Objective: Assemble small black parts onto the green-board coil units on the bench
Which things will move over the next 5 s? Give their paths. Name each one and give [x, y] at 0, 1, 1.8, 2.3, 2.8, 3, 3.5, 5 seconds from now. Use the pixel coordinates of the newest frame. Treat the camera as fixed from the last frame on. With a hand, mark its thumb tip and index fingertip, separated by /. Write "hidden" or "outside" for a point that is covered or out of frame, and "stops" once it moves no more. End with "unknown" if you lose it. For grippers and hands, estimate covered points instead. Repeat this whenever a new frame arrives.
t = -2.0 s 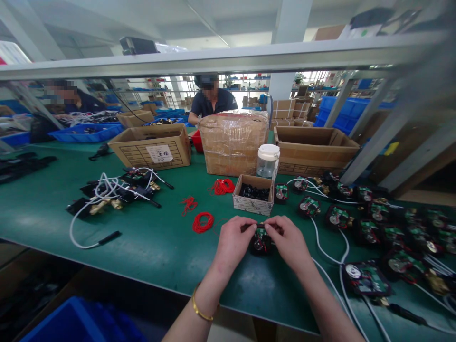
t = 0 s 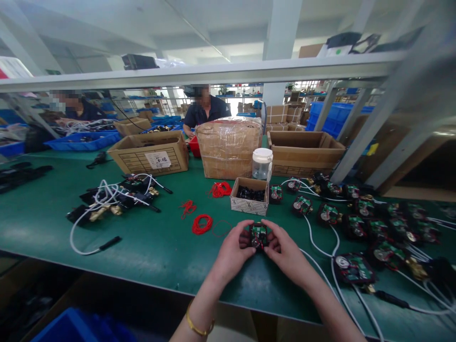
small black plastic part: hidden hidden [266, 214] [275, 237] [272, 239] [268, 243] [265, 242] [264, 238]
right hand: [269, 249]/[261, 223] [247, 192]/[246, 192] [267, 209]/[267, 212] [279, 231]/[270, 233] [276, 238]/[272, 237] [269, 245]/[267, 240] [267, 244]/[264, 240] [265, 237]/[266, 242]

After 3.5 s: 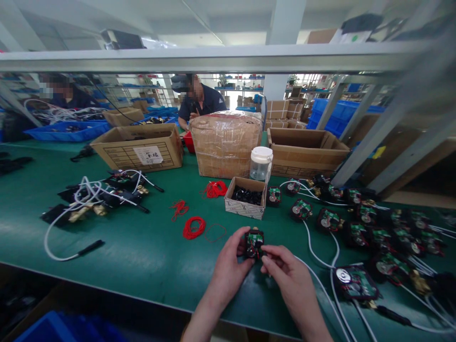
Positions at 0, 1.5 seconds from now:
right hand: [263, 257]/[260, 250] [262, 247]/[262, 252]

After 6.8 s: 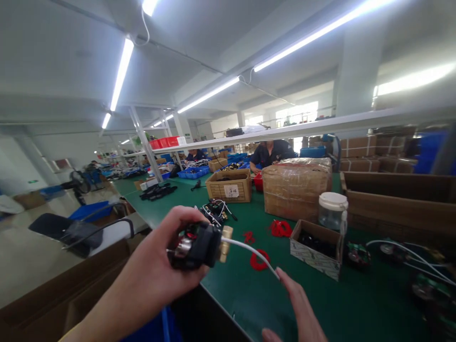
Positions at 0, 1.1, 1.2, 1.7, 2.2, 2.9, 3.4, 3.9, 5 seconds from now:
black coil unit with green board and white cable: [197, 245] [334, 304] [333, 302] [330, 305] stops
thin red tie wire: hidden hidden hidden [282, 273] [282, 273] [282, 273] [277, 275] [300, 307] [335, 324]
left hand: [204, 261]/[201, 224] [305, 292]/[339, 280] [307, 307]/[326, 274] [330, 327]/[331, 289] [335, 334]/[335, 293] [265, 279]/[268, 278] [273, 271]/[274, 280] [293, 298]/[294, 308] outside/[334, 327]
right hand: [272, 317]/[278, 272] outside outside/[384, 337] [346, 340]/outside [349, 341]/outside outside/[347, 339] [354, 341]/[345, 337] [325, 330]/[313, 318] [337, 324]/[339, 332]

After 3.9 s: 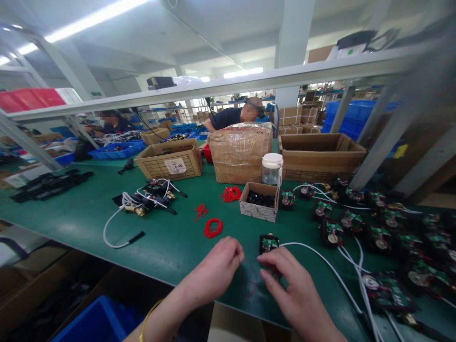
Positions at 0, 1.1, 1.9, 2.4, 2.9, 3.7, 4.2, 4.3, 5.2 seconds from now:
thin red tie wire: [246, 262] [272, 262] [271, 258] [269, 247] [269, 241] stops
left hand: [241, 255]/[241, 263] [271, 278]/[272, 263] [264, 262]/[269, 264] [261, 247]/[268, 250] [260, 240]/[266, 241] [259, 239]/[263, 240] [261, 236]/[263, 238] stops
right hand: [265, 270]/[257, 265] [274, 261]/[274, 265] [276, 259]/[275, 260] [278, 249]/[274, 250] [278, 241]/[273, 243] [277, 240]/[272, 241] [281, 236]/[277, 237] [283, 235]/[279, 235] [276, 238]/[275, 238]

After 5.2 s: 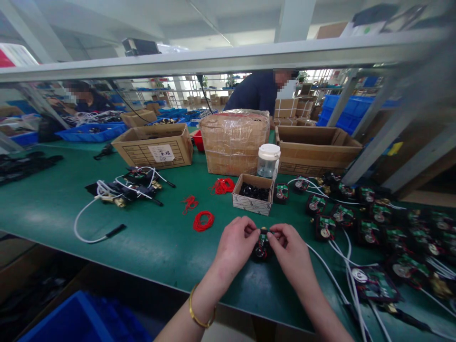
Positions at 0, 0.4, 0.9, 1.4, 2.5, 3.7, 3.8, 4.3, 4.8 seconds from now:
right hand: [270, 233]/[269, 232] [270, 230]/[269, 231] [270, 231]/[268, 232] [268, 231]/[266, 233] [271, 232]/[266, 231] [274, 242]/[268, 230] stops

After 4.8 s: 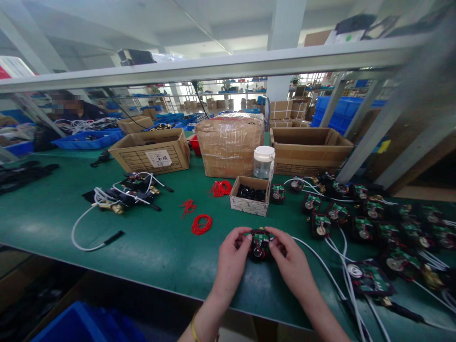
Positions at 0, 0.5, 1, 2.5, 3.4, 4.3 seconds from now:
thin red tie wire: [260, 238] [259, 236] [258, 233] [253, 234] [252, 231] [259, 233]
right hand: [272, 243]/[265, 230] [268, 233]/[263, 231] [263, 230]/[262, 233] [257, 229]/[259, 234] [258, 227]/[259, 233] [267, 233]/[263, 233]

